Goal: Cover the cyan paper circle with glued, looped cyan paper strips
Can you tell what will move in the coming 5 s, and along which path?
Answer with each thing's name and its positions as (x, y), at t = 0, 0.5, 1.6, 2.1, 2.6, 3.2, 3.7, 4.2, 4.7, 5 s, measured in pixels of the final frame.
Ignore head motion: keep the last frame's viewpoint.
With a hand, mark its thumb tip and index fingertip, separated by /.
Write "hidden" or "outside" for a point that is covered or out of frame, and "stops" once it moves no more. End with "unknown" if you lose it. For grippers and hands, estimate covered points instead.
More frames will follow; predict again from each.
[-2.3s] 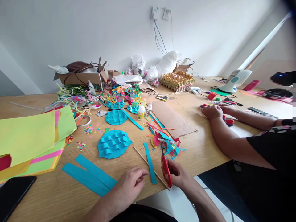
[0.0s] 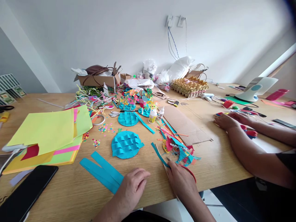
short cyan paper strip: (160, 157) (145, 159) (141, 163) (139, 160) (137, 160) (136, 154) (136, 153) (132, 154) stops
left hand: (143, 179)/(152, 177) (128, 156)/(136, 155) (131, 171)/(131, 162) (116, 169)/(118, 166) (122, 166)/(126, 163) (124, 161)/(127, 158) (124, 160)/(127, 157) (123, 160)/(127, 161) stops
right hand: (170, 167)/(169, 170) (160, 162)/(157, 166) (147, 161)/(148, 166) (142, 159)/(143, 164) (141, 159)/(141, 163) (141, 154)/(143, 156) (140, 153)/(145, 142) (138, 155)/(132, 155) (138, 155)/(133, 153) (138, 155)/(133, 153)

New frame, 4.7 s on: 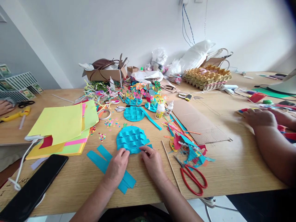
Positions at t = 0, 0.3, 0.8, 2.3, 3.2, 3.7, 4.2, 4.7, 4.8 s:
left hand: (127, 155)/(130, 156) (127, 155)/(130, 156) (127, 155)/(129, 158) (123, 160)/(130, 155) (125, 160)/(134, 151) stops
right hand: (142, 151)/(137, 149) (143, 151)/(138, 149) (143, 151)/(138, 149) (141, 153)/(135, 151) (142, 154)/(133, 151) (141, 153)/(135, 151) (147, 150)/(141, 150) (145, 150)/(145, 153) (145, 149)/(145, 152)

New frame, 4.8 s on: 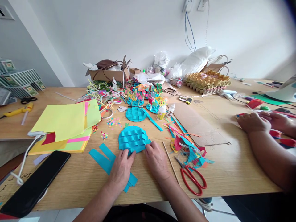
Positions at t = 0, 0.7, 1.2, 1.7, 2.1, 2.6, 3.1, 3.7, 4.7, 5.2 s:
short cyan paper strip: (138, 149) (138, 149) (138, 148) (138, 148) (137, 148) (137, 148) (137, 148) (137, 150) (140, 158) (121, 166)
left hand: (128, 158)/(135, 151) (128, 158)/(135, 151) (128, 158)/(135, 151) (128, 159)/(136, 151) (128, 159)/(136, 151) (128, 159)/(136, 151) (127, 158)/(136, 151) (127, 159)/(134, 150) (136, 155)/(138, 160) (127, 155)/(129, 160)
right hand: (146, 149)/(146, 152) (146, 150)/(144, 151) (146, 150)/(143, 152) (146, 149)/(144, 152) (144, 149)/(144, 154) (143, 150)/(144, 154) (144, 152)/(143, 154) (147, 155)/(145, 157) (147, 161)/(145, 161) (159, 117)/(162, 115)

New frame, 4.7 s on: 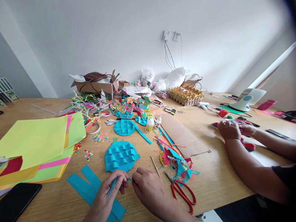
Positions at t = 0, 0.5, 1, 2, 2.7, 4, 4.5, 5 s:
short cyan paper strip: (129, 179) (107, 193) (99, 192) (135, 207) (96, 205) (113, 201) stops
glue bottle with yellow label: (150, 125) (150, 125) (154, 124) (148, 182) (143, 162) (130, 164) (126, 164) (124, 164)
left hand: (124, 178)/(127, 183) (114, 179)/(117, 184) (114, 185)/(124, 178) (139, 191)/(144, 174) (94, 202)/(109, 189) (110, 186)/(118, 175) (111, 185)/(118, 176) (112, 185)/(118, 175)
right hand: (136, 182)/(134, 183) (147, 130)/(150, 127) (149, 130)/(150, 126) (144, 194)/(151, 174) (143, 168)/(148, 157) (126, 169)/(130, 162) (122, 168)/(127, 164) (120, 167)/(126, 165)

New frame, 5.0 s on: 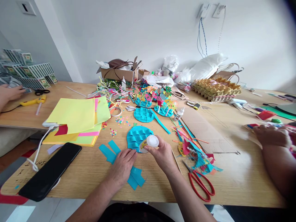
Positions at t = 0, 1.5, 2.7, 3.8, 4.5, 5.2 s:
glue bottle with yellow label: (149, 143) (147, 142) (145, 142) (148, 141) (153, 141) (155, 141)

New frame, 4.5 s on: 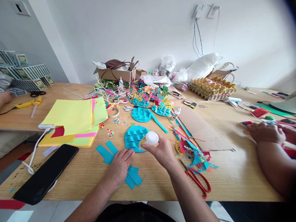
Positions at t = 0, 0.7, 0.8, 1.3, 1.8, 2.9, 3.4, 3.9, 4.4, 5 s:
glue bottle with yellow label: (149, 140) (151, 140) (151, 141) (152, 140) (151, 141) (151, 141) (160, 138) (158, 139) stops
left hand: (129, 159)/(136, 153) (127, 160)/(136, 154) (127, 159)/(136, 154) (125, 160)/(135, 154) (127, 160)/(135, 154) (126, 160)/(135, 154) (124, 161)/(135, 154) stops
right hand: (142, 145)/(146, 141) (145, 145)/(148, 141) (145, 145)/(148, 141) (145, 144)/(149, 141) (144, 145)/(147, 141) (145, 145)/(148, 140) (153, 141)/(155, 138) (151, 142)/(155, 139) stops

